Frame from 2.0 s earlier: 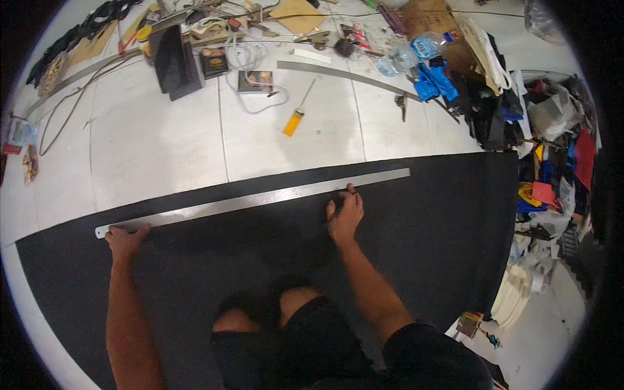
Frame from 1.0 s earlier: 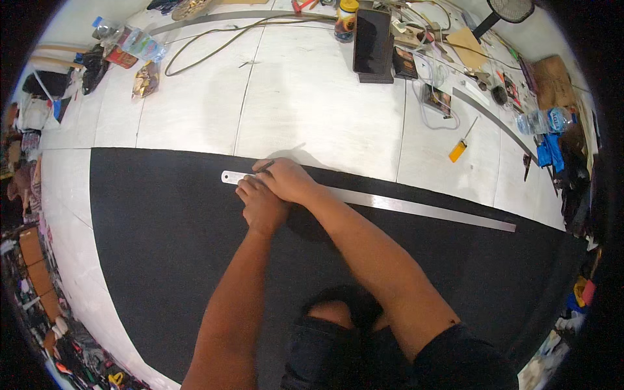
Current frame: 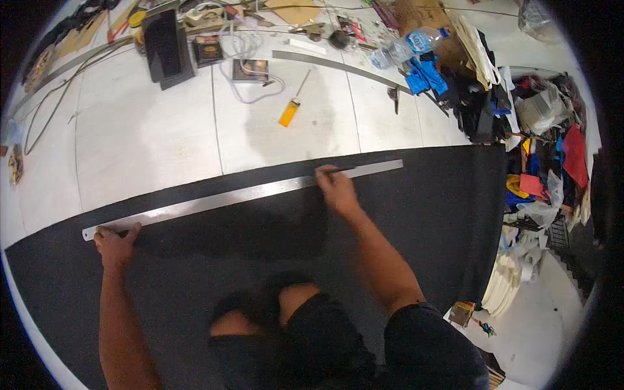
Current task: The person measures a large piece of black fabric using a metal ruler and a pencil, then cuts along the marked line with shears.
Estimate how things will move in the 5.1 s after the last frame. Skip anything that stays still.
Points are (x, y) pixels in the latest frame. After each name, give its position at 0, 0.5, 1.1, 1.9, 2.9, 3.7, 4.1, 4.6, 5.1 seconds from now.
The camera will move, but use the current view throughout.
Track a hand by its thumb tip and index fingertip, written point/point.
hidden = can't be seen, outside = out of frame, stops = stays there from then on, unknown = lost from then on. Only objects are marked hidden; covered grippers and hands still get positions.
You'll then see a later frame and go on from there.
long straight metal ruler: (246, 194) (249, 201) (217, 206) (203, 207) (230, 207) (210, 208) (258, 260) (252, 268) (246, 269)
dark pencil: (336, 171) (412, 168) (237, 202) (213, 198) (261, 197) (262, 204) (294, 258) hidden hidden
left hand: (139, 227)/(99, 227) (137, 233)/(98, 230) (136, 232)/(96, 233) (140, 230)/(101, 230) (126, 242)/(89, 241) (132, 238)/(93, 238) (178, 328)/(153, 319) (219, 388)/(211, 384) outside
right hand: (319, 172)/(320, 172) (398, 165)/(398, 170) (234, 205)/(235, 194) (202, 206)/(201, 199) (262, 199)/(266, 190) (254, 209)/(255, 195) (294, 258)/(294, 244) (297, 252)/(295, 255) (320, 251)/(308, 254)

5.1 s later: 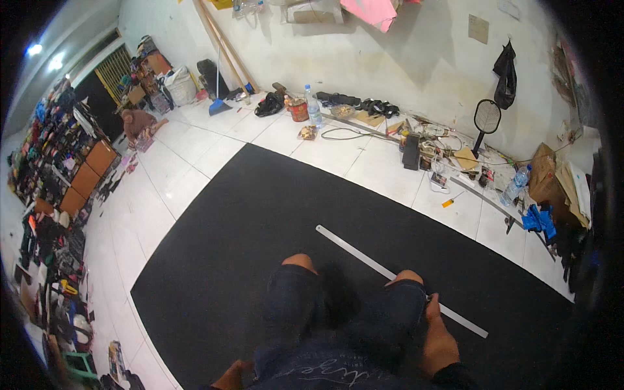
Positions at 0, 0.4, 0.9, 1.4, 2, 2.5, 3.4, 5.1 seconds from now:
long straight metal ruler: (388, 274) (394, 272) (403, 283) (392, 276) (374, 252) (314, 209) (271, 172) (292, 182)
dark pencil: hidden hidden hidden hidden hidden hidden (277, 169) (304, 187)
left hand: (257, 362)/(254, 360) (252, 320)/(247, 321) (254, 318)/(251, 313) (231, 280)/(227, 274) (249, 277)/(241, 275) (242, 223)/(232, 218) (234, 201)/(224, 199) (236, 202)/(226, 200)
right hand: (435, 293)/(425, 297) (439, 302)/(445, 299) (428, 317)/(442, 313) (432, 314)/(446, 311) (422, 283)/(431, 285) (354, 216)/(371, 223) (275, 164)/(282, 164) (304, 188)/(307, 185)

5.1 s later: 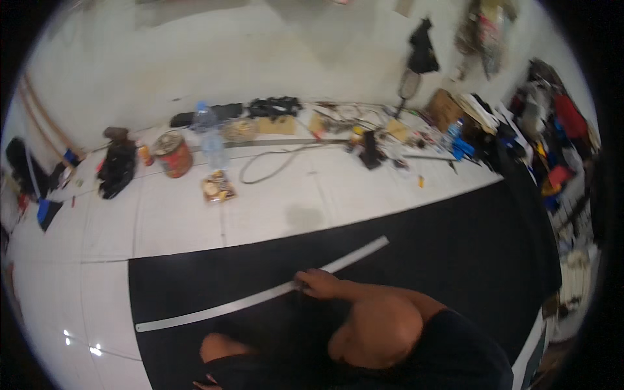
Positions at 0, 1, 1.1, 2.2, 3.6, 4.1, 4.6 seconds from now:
long straight metal ruler: (273, 292) (299, 277) (303, 279) (296, 279) stops
dark pencil: (298, 286) hidden hidden (355, 304) hidden hidden (364, 314)
left hand: (209, 372)/(194, 380) (232, 301)/(234, 311) (233, 300)/(234, 312) (234, 308)/(232, 310) (239, 310)/(237, 309) stops
right hand: (302, 288)/(299, 281) (350, 329)/(347, 316) (353, 331)/(349, 317) (367, 332)/(360, 317) (371, 337)/(362, 320) stops

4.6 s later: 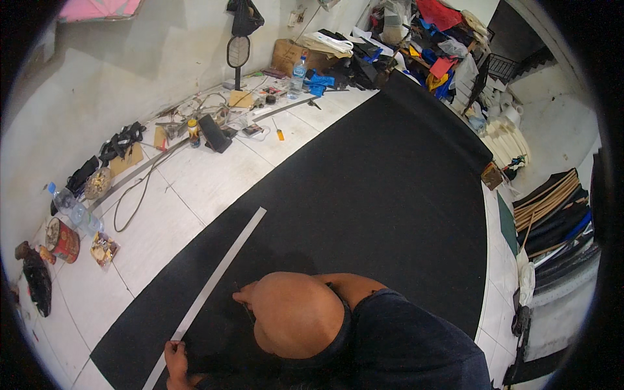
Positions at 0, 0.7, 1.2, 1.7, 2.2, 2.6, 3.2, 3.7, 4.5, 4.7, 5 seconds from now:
long straight metal ruler: (207, 291) (207, 290) (208, 290) (207, 289) (205, 289) (205, 290) (205, 290) (205, 291) (202, 305) (209, 304) (196, 303)
dark pencil: (245, 304) (244, 303) (243, 301) (237, 296) (231, 293) (233, 298) (233, 296) (235, 297) (256, 258) (267, 248) (259, 255)
left hand: (181, 344)/(180, 345) (182, 343)/(180, 344) (182, 344)/(181, 345) (181, 344)/(180, 345) (179, 344)/(178, 345) (180, 345)/(179, 346) (181, 344)/(179, 345) (180, 345)/(178, 345) (152, 384)/(149, 388) (169, 381)/outside (155, 374)/(143, 386)

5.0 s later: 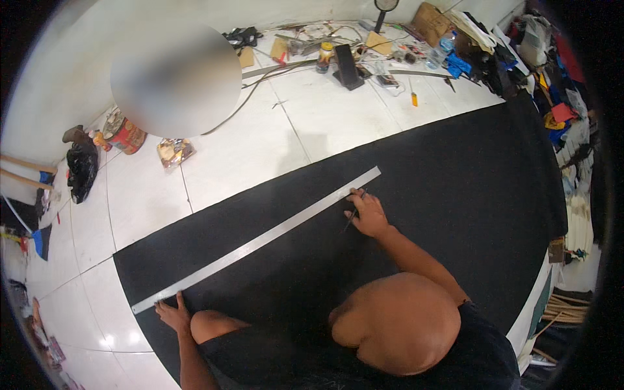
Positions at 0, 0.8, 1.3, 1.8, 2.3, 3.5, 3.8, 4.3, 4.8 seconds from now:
long straight metal ruler: (261, 240) (250, 217) (248, 218) (235, 224) (228, 230) (227, 225) (237, 223) stops
dark pencil: (352, 216) (347, 203) (346, 206) (348, 192) (358, 194) (340, 197) (347, 207) stops
left hand: (178, 294)/(158, 301) (157, 264)/(143, 271) (155, 266)/(142, 271) (159, 267)/(145, 271) (162, 265)/(144, 271) (135, 272)/(126, 274) (132, 271)/(121, 274) stops
right hand: (350, 213)/(351, 199) (343, 199)/(347, 185) (343, 200)/(346, 186) (347, 199)/(349, 187) (352, 193)/(359, 179) (346, 199)/(348, 187) (344, 203)/(347, 190) stops

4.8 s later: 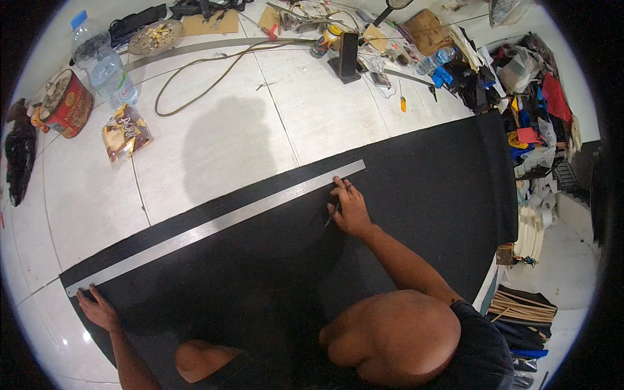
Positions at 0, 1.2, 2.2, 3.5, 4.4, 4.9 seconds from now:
long straight metal ruler: (216, 225) (194, 234) (185, 238) (209, 228) (217, 227) (216, 225)
dark pencil: (332, 214) (340, 204) (342, 201) (335, 207) stops
right hand: (332, 206)/(334, 193) (339, 204)/(341, 189) (341, 198)/(342, 173) (334, 202)/(340, 193) stops

